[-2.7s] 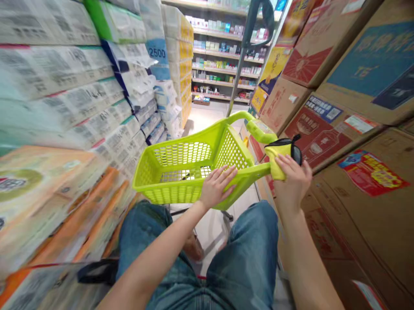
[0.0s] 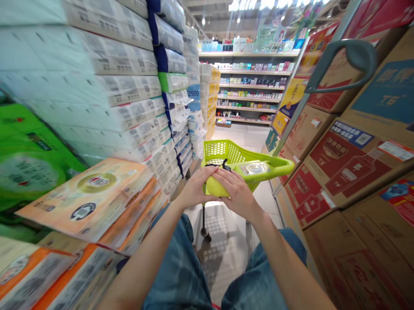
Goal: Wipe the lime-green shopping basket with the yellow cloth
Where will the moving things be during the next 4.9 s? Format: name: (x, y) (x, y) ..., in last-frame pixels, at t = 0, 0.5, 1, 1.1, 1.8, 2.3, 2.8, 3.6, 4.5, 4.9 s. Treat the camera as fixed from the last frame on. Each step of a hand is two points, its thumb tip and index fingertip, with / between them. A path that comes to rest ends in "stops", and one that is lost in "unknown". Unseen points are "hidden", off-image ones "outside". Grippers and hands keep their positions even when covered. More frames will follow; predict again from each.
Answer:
yellow cloth with black trim: (219, 183) (229, 186) (234, 186) (232, 189) (264, 175) (248, 184) (240, 189) (257, 187) (269, 182) (260, 185)
left hand: (222, 200)/(221, 168) (222, 189)/(228, 175) (227, 191)/(231, 177) (227, 191)/(232, 177) (234, 198)/(234, 180) (230, 200)/(231, 184) (230, 200)/(231, 185) (227, 202)/(233, 191) (228, 205)/(233, 191) (231, 205)/(232, 191)

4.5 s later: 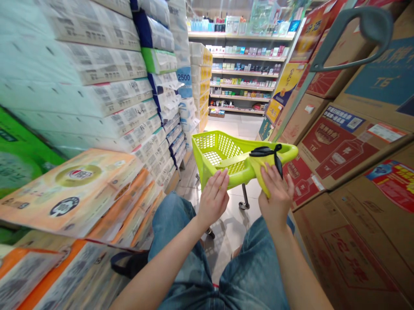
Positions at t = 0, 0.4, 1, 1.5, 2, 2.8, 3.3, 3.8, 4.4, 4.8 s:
yellow cloth with black trim: (266, 166) (256, 169) (262, 168) (262, 166) (268, 167) (249, 175) (262, 170) (239, 176) (246, 176) (241, 177)
right hand: (263, 190)/(256, 168) (260, 192)/(249, 172) (262, 193)/(252, 171) (263, 191)/(254, 169) (268, 191)/(260, 169) (251, 199)/(242, 176) (266, 193)/(256, 171) (247, 202)/(233, 181) (251, 200)/(240, 180) (245, 203)/(233, 183)

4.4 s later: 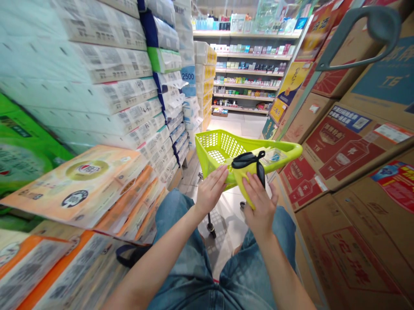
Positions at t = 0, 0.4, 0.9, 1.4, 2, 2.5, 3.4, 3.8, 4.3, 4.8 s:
yellow cloth with black trim: (248, 174) (243, 174) (243, 175) (243, 175) (242, 175) (243, 175) (263, 169) (270, 167) (251, 171) (245, 172)
right hand: (253, 197)/(243, 177) (247, 200)/(236, 180) (247, 199)/(235, 180) (246, 199)/(235, 180) (246, 200)/(235, 179) (247, 201)/(234, 180) (259, 194)/(252, 170) (268, 190)/(262, 167) (258, 197)/(245, 175) (250, 198)/(238, 176)

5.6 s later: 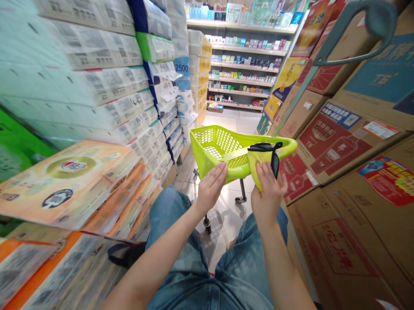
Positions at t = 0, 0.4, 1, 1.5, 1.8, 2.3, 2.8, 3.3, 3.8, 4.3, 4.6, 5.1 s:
yellow cloth with black trim: (263, 163) (255, 164) (265, 164) (261, 165) (240, 172) (241, 171) (245, 170) (242, 172) (252, 168) (250, 167) (261, 162) (264, 162)
right hand: (259, 188)/(252, 163) (255, 188)/(248, 166) (261, 189)/(254, 166) (259, 191)/(252, 166) (241, 198)/(231, 175) (244, 197)/(233, 174) (246, 195)/(238, 173) (247, 196)/(237, 174) (251, 193)/(244, 169) (250, 191)/(242, 169) (260, 187)/(252, 164) (261, 186)/(255, 163)

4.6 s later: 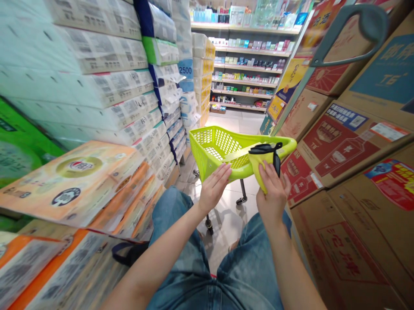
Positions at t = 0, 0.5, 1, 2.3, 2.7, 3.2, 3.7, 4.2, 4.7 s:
yellow cloth with black trim: (264, 164) (267, 163) (268, 163) (257, 166) (248, 168) (265, 163) (262, 164) (248, 167) (245, 168)
right hand: (263, 188)/(255, 166) (264, 188)/(258, 164) (264, 189)/(257, 164) (259, 192)/(250, 170) (254, 193)/(243, 171) (260, 188)/(254, 166) (257, 189)/(250, 166) (256, 190)/(246, 168) (251, 192)/(239, 171)

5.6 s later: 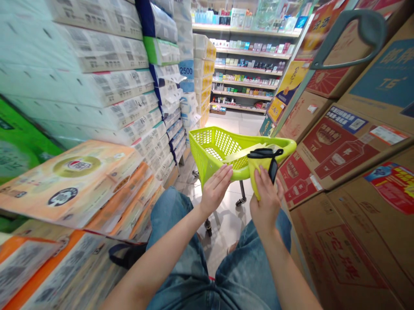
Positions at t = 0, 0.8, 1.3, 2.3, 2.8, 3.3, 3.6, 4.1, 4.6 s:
yellow cloth with black trim: (262, 168) (255, 169) (257, 167) (248, 170) (243, 170) (244, 171) (263, 166) (261, 166) (265, 165)
right hand: (259, 193)/(253, 171) (258, 194)/(248, 174) (259, 191)/(250, 170) (250, 195)/(242, 170) (246, 194)/(237, 174) (249, 196)/(238, 175) (257, 191)/(251, 168) (257, 190)/(250, 168) (259, 188)/(254, 167)

